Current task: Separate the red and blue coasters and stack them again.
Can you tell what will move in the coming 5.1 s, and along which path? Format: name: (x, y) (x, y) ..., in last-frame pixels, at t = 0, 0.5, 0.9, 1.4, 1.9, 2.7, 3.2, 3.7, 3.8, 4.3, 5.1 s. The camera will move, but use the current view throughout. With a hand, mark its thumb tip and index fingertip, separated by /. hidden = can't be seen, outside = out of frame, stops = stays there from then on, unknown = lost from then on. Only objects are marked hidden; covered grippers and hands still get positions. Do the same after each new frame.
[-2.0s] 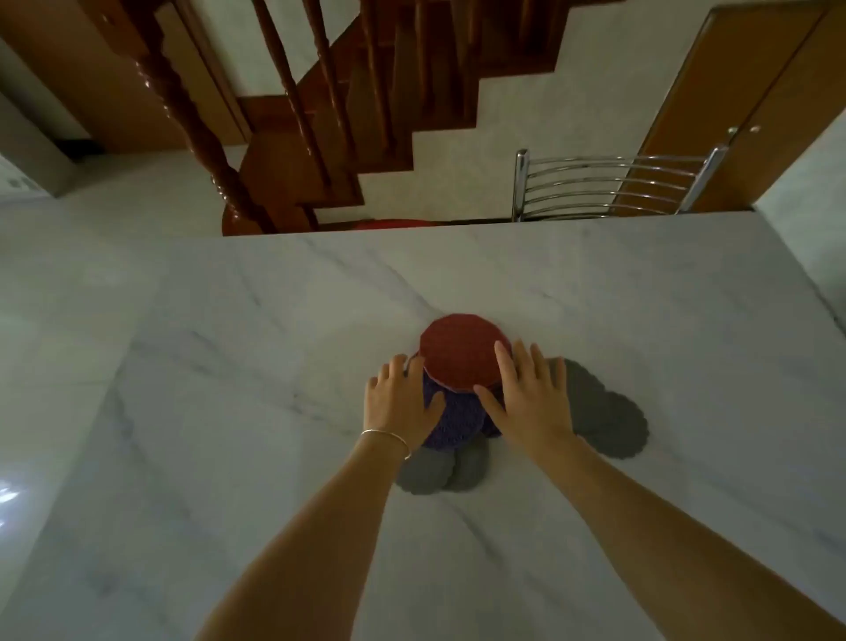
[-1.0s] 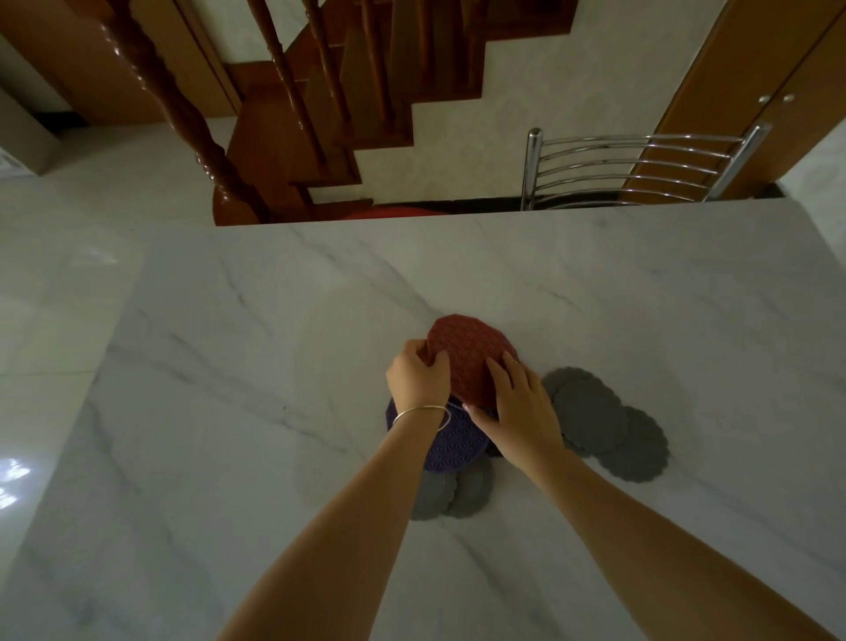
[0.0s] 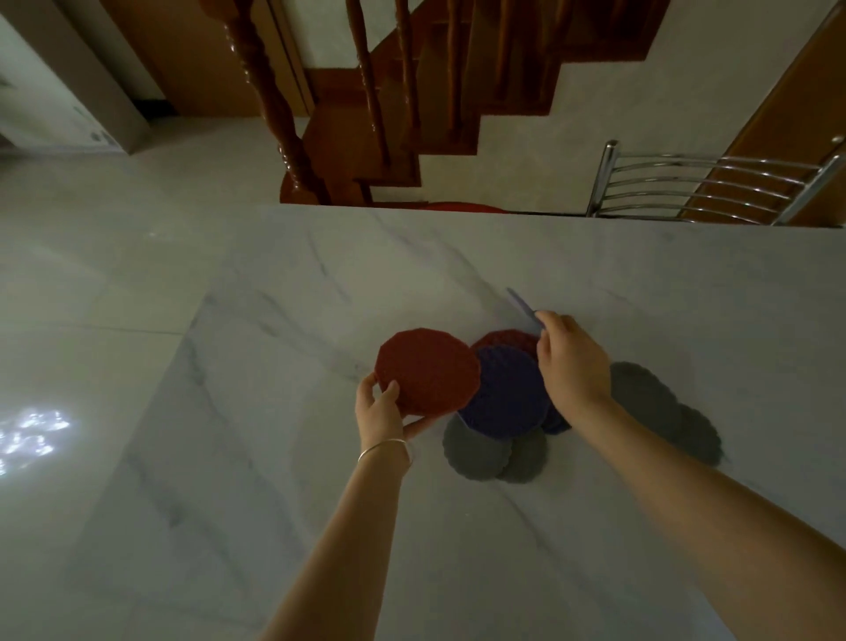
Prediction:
red coaster: (427, 371) (386, 440) (369, 480) (389, 486) (386, 487) (389, 483) (390, 480) (390, 479) hidden hidden hidden
blue coaster: (526, 308) (397, 394) (386, 431) (389, 435) (389, 435) (390, 474) (394, 472) (390, 473) (389, 473) (385, 474) (400, 475)
blue coaster: (506, 393) (506, 393) (506, 393) (490, 386) (428, 361) (385, 427) (389, 427) (389, 427) (390, 427) hidden hidden
red coaster: (506, 340) (506, 340) (506, 340) (506, 340) (506, 340) (506, 340) (495, 376) (494, 333) (459, 340) (369, 436) (390, 432)
blue coaster: hidden (554, 400) (554, 400) (554, 400) (554, 400) (554, 400) (554, 400) (554, 400) (554, 400) (554, 400) (515, 383)
left hand: (397, 387)/(388, 370) (351, 453)/(355, 441) (348, 461)/(360, 454) (359, 471)/(351, 448) (347, 455)/(355, 446) (362, 464)/(358, 446) (359, 462)/(356, 445) (362, 456)/(357, 440) (362, 457)/(357, 441) stops
right hand: (545, 333)/(542, 313) (425, 409)/(417, 390) (398, 487)/(382, 470) (471, 433)/(488, 384) (449, 376)/(447, 365) (421, 475)/(408, 462) (492, 414)/(515, 377) (518, 370)/(520, 352) (498, 360)/(501, 342) (414, 464)/(392, 437) (560, 426)/(539, 385)

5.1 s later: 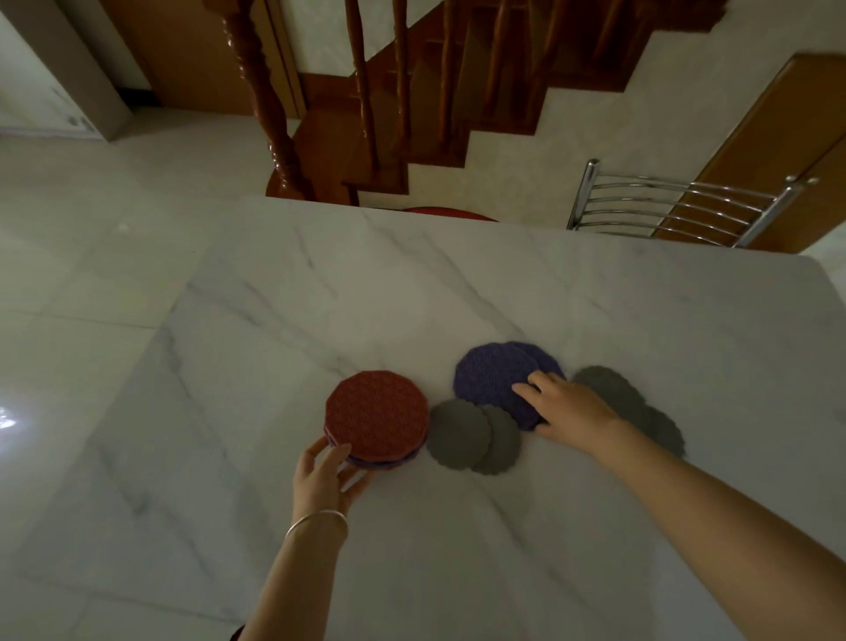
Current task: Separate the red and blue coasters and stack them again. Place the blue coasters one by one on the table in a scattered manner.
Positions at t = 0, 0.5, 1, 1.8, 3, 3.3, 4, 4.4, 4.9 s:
red coaster: (377, 415) (374, 416) (355, 420) (290, 425) (347, 408) (335, 417) (304, 418) (304, 421) (476, 385)
blue coaster: (497, 378) (503, 378) (502, 308) (362, 407) (386, 410) (384, 412) (327, 408) (327, 405) (478, 364)
blue coaster: (546, 362) (546, 362) (546, 362) (546, 362) (531, 347) (540, 280) (374, 407) (374, 409) (543, 379)
left hand: (350, 448)/(339, 432) (350, 448)/(339, 432) (350, 444)/(340, 428) (351, 436)/(339, 426) (352, 437)/(342, 428) (355, 438)/(344, 428) (347, 422)/(344, 422) (356, 424)/(342, 415) (484, 384)/(470, 368)
right hand: (538, 422)/(519, 384) (557, 425)/(547, 423) (539, 311)/(543, 311) (376, 455)/(369, 437) (570, 396)/(557, 378) (559, 317)/(561, 304) (403, 440)/(379, 406) (425, 423)/(415, 390) (565, 373)/(581, 370)

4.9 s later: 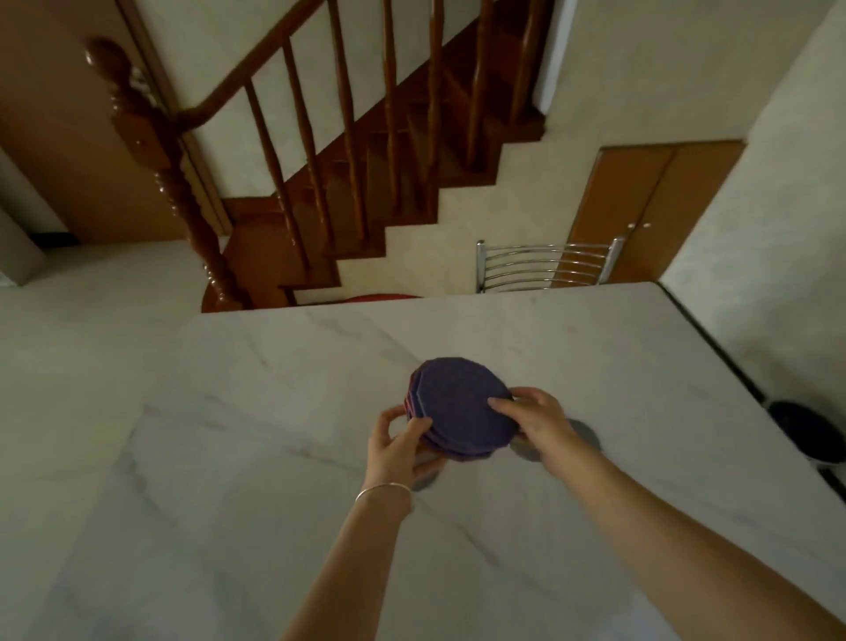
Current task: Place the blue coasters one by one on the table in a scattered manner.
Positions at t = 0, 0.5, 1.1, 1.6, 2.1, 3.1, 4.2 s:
red coaster: (408, 403) (584, 366) (695, 354) (645, 355) (638, 382) (667, 428) (620, 514)
blue coaster: (415, 400) (575, 370) (677, 373) (661, 378) (647, 394) (694, 438) (699, 537)
blue coaster: (464, 403) (639, 386) (730, 374) (710, 358) (669, 382) (669, 374) (669, 374)
left hand: (430, 423)/(417, 414) (606, 392)/(587, 379) (712, 382)/(699, 371) (664, 381)/(653, 370) (661, 400)/(642, 392) (693, 452)/(676, 445) (579, 533)/(583, 534)
right hand: (487, 400)/(501, 397) (680, 387)/(695, 385) (801, 371)/(809, 368) (767, 357)/(764, 343) (724, 381)/(711, 372) (747, 451)/(753, 409) (756, 563)/(766, 548)

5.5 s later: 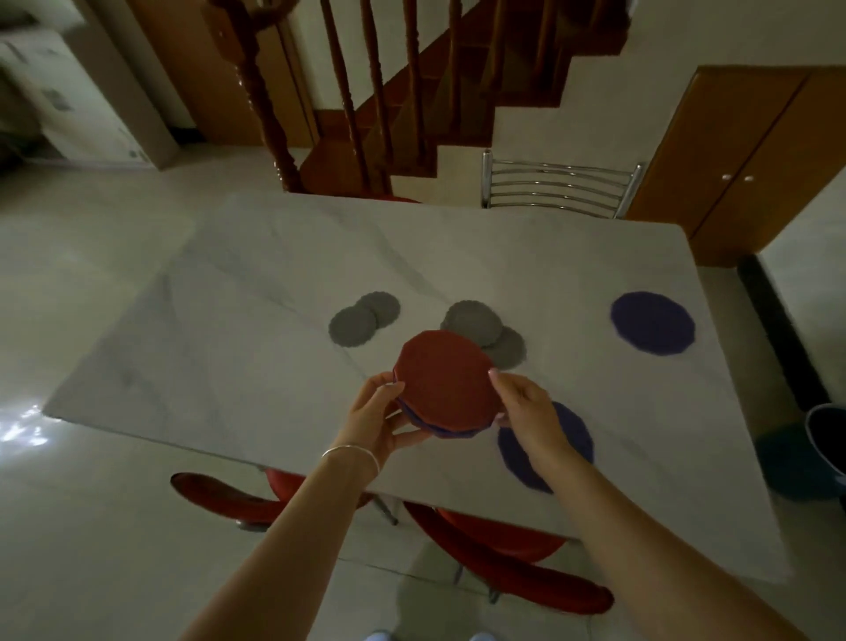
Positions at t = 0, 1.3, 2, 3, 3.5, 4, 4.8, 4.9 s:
blue coaster: hidden hidden hidden hidden hidden (115, 246) (184, 189) (186, 197)
blue coaster: hidden (194, 335) (177, 346) (174, 323) (133, 261) (151, 239) (207, 279) (204, 280)
red coaster: (448, 379) (262, 338) (294, 392) stops
left hand: (406, 390)/(402, 385) (175, 332)/(170, 328) (135, 342)/(132, 336) (140, 316)/(150, 314) (99, 252)/(96, 248) (117, 234)/(116, 227) (182, 176)/(190, 173) (184, 183)/(195, 181)
right hand: (491, 373)/(485, 377) (268, 342)/(284, 340) (300, 402)/(323, 395) (170, 317)/(191, 294) (75, 280)/(106, 254) (109, 255)/(120, 239) (159, 288)/(174, 270) (164, 278)/(181, 268)

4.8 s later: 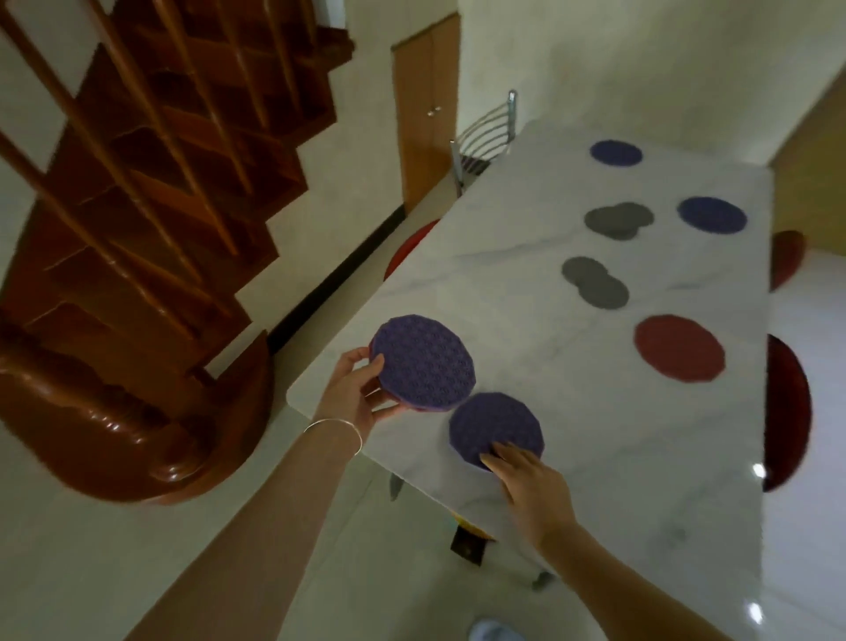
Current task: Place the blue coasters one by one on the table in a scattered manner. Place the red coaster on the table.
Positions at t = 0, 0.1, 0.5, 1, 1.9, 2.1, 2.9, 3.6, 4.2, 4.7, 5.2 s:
red coaster: (416, 408) (422, 417) (434, 420) (433, 412) hidden hidden (461, 202) (548, 183) (521, 228) (504, 226) (514, 202)
blue coaster: (422, 362) (428, 371) (448, 378) (449, 371) (409, 260) (401, 221) (482, 188) (507, 238) (460, 269) (457, 275) (457, 276)
left hand: (389, 361)/(383, 352) (397, 367)/(390, 356) (415, 370)/(414, 360) (418, 362)/(415, 352) (389, 258)/(388, 250) (383, 213)/(384, 213) (455, 157)/(466, 166) (539, 142)/(547, 153) (522, 187)/(528, 191) (506, 187)/(511, 191) (515, 166)/(521, 170)
right hand: (504, 497)/(485, 464) (496, 481)/(481, 454) (485, 531)/(478, 490) (481, 539)/(473, 490) (380, 283)/(412, 259) (372, 243)/(403, 220) (446, 192)/(462, 196) (490, 241)/(503, 213) (429, 247)/(448, 246) (432, 250)/(450, 254) (481, 173)/(510, 177)

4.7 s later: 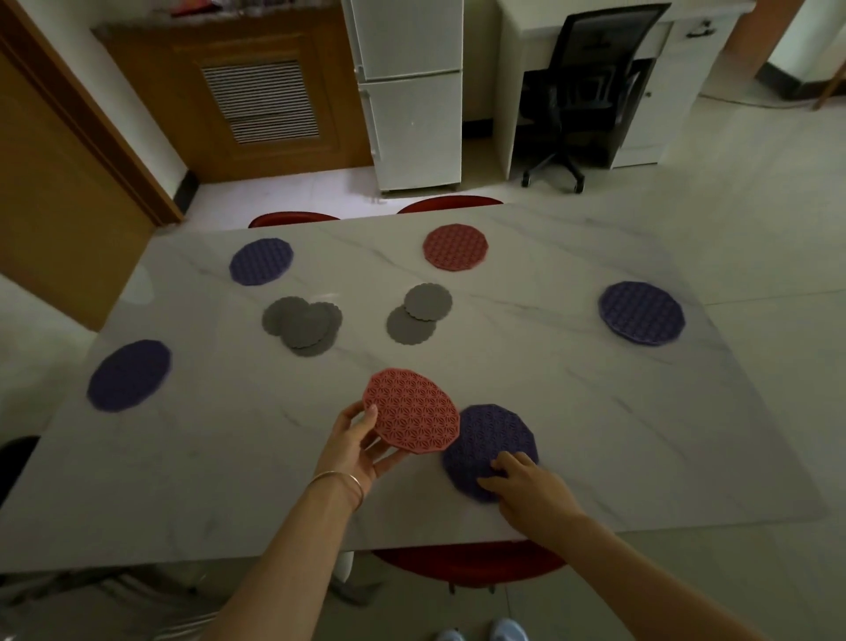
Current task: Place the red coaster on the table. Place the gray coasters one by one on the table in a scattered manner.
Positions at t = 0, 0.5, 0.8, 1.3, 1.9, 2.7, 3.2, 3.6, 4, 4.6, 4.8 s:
red coaster: (411, 410) (392, 395) (317, 392) (246, 453) (241, 468) (249, 482) stops
gray scalloped coaster: (308, 325) (308, 325) (308, 325) (308, 325) (308, 325) (308, 325) (302, 324) (295, 317) (273, 326) (242, 365) (240, 364)
gray scalloped coaster: hidden hidden hidden hidden hidden hidden hidden (288, 292) (288, 292) (294, 315) (276, 309)
left hand: (382, 409)/(380, 402) (358, 395)/(354, 389) (270, 395)/(265, 391) (192, 465)/(181, 454) (199, 487)/(205, 439) (275, 361)/(262, 332) (284, 336)/(265, 323) (277, 330)/(273, 322) (263, 331)/(270, 326) (227, 373)/(225, 362) (224, 374)/(222, 360)
right hand: (500, 495)/(478, 474) (403, 436)/(407, 378) (344, 431)/(322, 392) (249, 493)/(219, 471) (223, 508)/(218, 479) (293, 354)/(299, 327) (297, 342)/(304, 317) (302, 331)/(311, 329) (292, 347)/(286, 340) (305, 349)/(307, 335) (296, 327)/(297, 333)

